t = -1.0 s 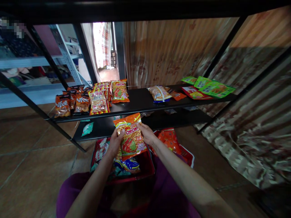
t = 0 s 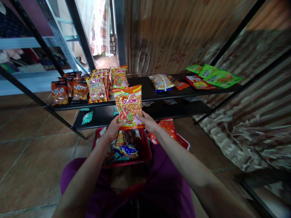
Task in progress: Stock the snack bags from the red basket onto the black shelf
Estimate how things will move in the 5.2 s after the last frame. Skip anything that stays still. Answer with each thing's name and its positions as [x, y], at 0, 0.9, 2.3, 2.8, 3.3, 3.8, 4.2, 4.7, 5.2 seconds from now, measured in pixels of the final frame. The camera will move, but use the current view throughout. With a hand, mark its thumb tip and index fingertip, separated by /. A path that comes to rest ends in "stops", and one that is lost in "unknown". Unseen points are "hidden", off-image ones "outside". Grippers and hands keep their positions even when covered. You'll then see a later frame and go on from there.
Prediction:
orange Mimi snack bag: [129, 107] [132, 106] [132, 107] [131, 109] [141, 94] [145, 89] [146, 89] [147, 86] [151, 79]
left hand: [127, 120]/[126, 115] [128, 123]/[126, 117] [128, 111]/[128, 112] [127, 111]/[128, 111] [125, 90]/[123, 87] [128, 81]/[115, 76] [126, 82]/[114, 76] [125, 81]/[115, 77] [125, 85]/[113, 81]
right hand: [136, 116]/[135, 112] [137, 121]/[136, 112] [137, 111]/[133, 112] [136, 112]/[132, 112] [143, 99]/[142, 99] [146, 93]/[146, 94] [147, 91]/[146, 93] [147, 89]/[146, 90] [150, 84]/[150, 84]

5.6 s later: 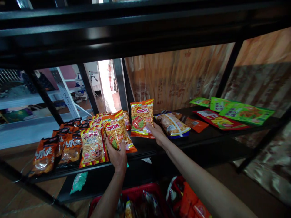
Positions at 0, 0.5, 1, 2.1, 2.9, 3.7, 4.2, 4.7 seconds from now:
orange Mimi snack bag: [142, 119] [128, 120] [132, 120] hidden hidden hidden hidden hidden
orange Mimi snack bag: [117, 132] [118, 130] [124, 134] [120, 133] [120, 133] [120, 129] [119, 128] [121, 129]
left hand: [121, 140]/[107, 136] [122, 139]/[107, 137] [128, 141]/[115, 136] [125, 137]/[113, 135] [126, 135]/[112, 134] [123, 139]/[112, 133] [125, 139]/[117, 130] [122, 136]/[112, 131]
right hand: [146, 122]/[145, 121] [127, 124]/[129, 126] [127, 126]/[127, 127] [129, 128]/[129, 128] [132, 127]/[132, 128] [123, 128]/[126, 122] [126, 127]/[130, 120] [132, 125]/[130, 126]

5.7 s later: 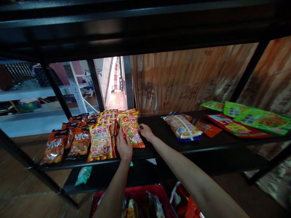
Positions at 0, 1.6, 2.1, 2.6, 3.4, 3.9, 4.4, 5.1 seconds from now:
right hand: [138, 129]/[137, 127] [137, 120]/[134, 119] [143, 117]/[138, 119] [136, 123]/[136, 122] [137, 123]/[137, 122] [141, 120]/[140, 124] [141, 121]/[138, 124] [141, 139]/[140, 133]

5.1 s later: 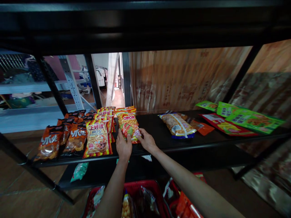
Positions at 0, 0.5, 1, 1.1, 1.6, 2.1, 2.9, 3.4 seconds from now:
left hand: [128, 135]/[120, 130] [127, 137]/[121, 131] [125, 130]/[119, 128] [125, 130]/[120, 128] [126, 130]/[119, 127] [127, 130]/[119, 127] [127, 130]/[119, 127] [126, 142]/[123, 133]

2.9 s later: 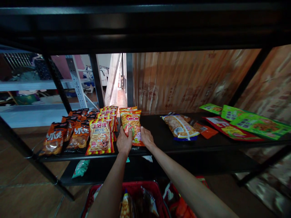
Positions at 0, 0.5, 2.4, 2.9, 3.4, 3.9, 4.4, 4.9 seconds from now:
left hand: [129, 130]/[121, 127] [128, 142]/[126, 133] unknown
right hand: [142, 127]/[138, 131] [148, 138]/[145, 131] outside outside outside outside outside outside

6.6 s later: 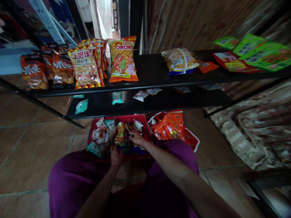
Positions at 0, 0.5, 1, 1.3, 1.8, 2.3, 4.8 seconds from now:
yellow snack bag with blue ends: [120, 134] [121, 134] [129, 138] [129, 143] [134, 132] [133, 126] [129, 137]
left hand: [119, 150]/[118, 145] [118, 145]/[119, 143] [135, 151]/[137, 149] [139, 157]/[141, 155] [148, 153]/[149, 149] [121, 136]/[119, 132] unknown
right hand: [129, 137]/[127, 133] [138, 141]/[137, 138] [135, 139]/[133, 139] [135, 142]/[134, 141] [138, 139]/[138, 133] [140, 133]/[139, 127] [134, 129]/[133, 124]

